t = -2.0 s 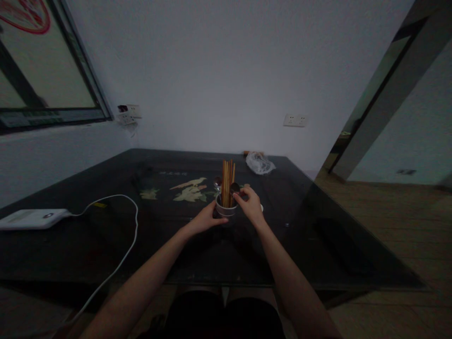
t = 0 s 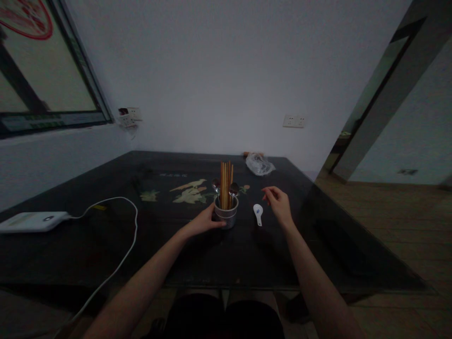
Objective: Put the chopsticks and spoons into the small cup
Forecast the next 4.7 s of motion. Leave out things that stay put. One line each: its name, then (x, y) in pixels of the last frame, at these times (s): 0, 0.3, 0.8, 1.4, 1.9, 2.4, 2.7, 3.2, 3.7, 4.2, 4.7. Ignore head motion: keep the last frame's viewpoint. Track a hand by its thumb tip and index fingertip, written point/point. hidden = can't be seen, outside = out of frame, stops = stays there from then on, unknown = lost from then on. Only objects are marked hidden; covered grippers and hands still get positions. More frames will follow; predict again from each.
white ceramic soup spoon: (258, 214) (258, 214) (258, 214) (263, 212) (261, 214) (263, 199) (242, 197) (214, 200) (214, 201) (216, 190) (226, 197)
left hand: (226, 225)/(225, 202) (223, 228)/(226, 206) (219, 229)/(224, 211) (221, 228)/(225, 211) (219, 225)/(222, 211) (212, 207)/(207, 214) (221, 209)/(217, 215) (219, 206)/(218, 204) (217, 203)/(214, 205) (215, 192)/(214, 194) (222, 200)/(221, 203)
right hand: (265, 189)/(262, 191) (266, 193)/(264, 196) (263, 202)/(262, 205) (253, 214)/(262, 216) (257, 217)/(260, 219) (257, 199)/(260, 207) (240, 204)/(241, 204) (219, 209)/(220, 208) (250, 192)/(244, 199) (232, 225)/(230, 200) (222, 224)/(225, 203)

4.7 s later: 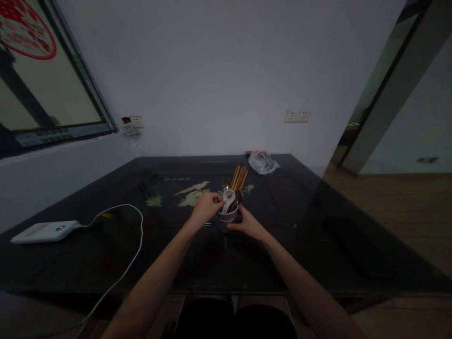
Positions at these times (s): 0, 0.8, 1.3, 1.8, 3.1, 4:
small metal cup: (227, 218) (227, 218) (227, 218) (226, 216) (230, 216) (261, 204)
white ceramic soup spoon: (228, 200) (229, 204) (226, 204) (227, 204) (229, 203) (261, 191)
metal spoon: (239, 196) (239, 196) (239, 196) (236, 198) (239, 194) (276, 179)
left hand: (225, 202)/(223, 205) (224, 203)/(222, 206) (221, 192)/(219, 196) (219, 202)/(221, 204) (223, 209)/(226, 209) (251, 208)/(254, 194)
right hand: (226, 227)/(229, 205) (227, 226)/(229, 203) (226, 227)/(229, 205) (227, 226)/(230, 204) (227, 227)/(233, 208) (260, 213)/(262, 196)

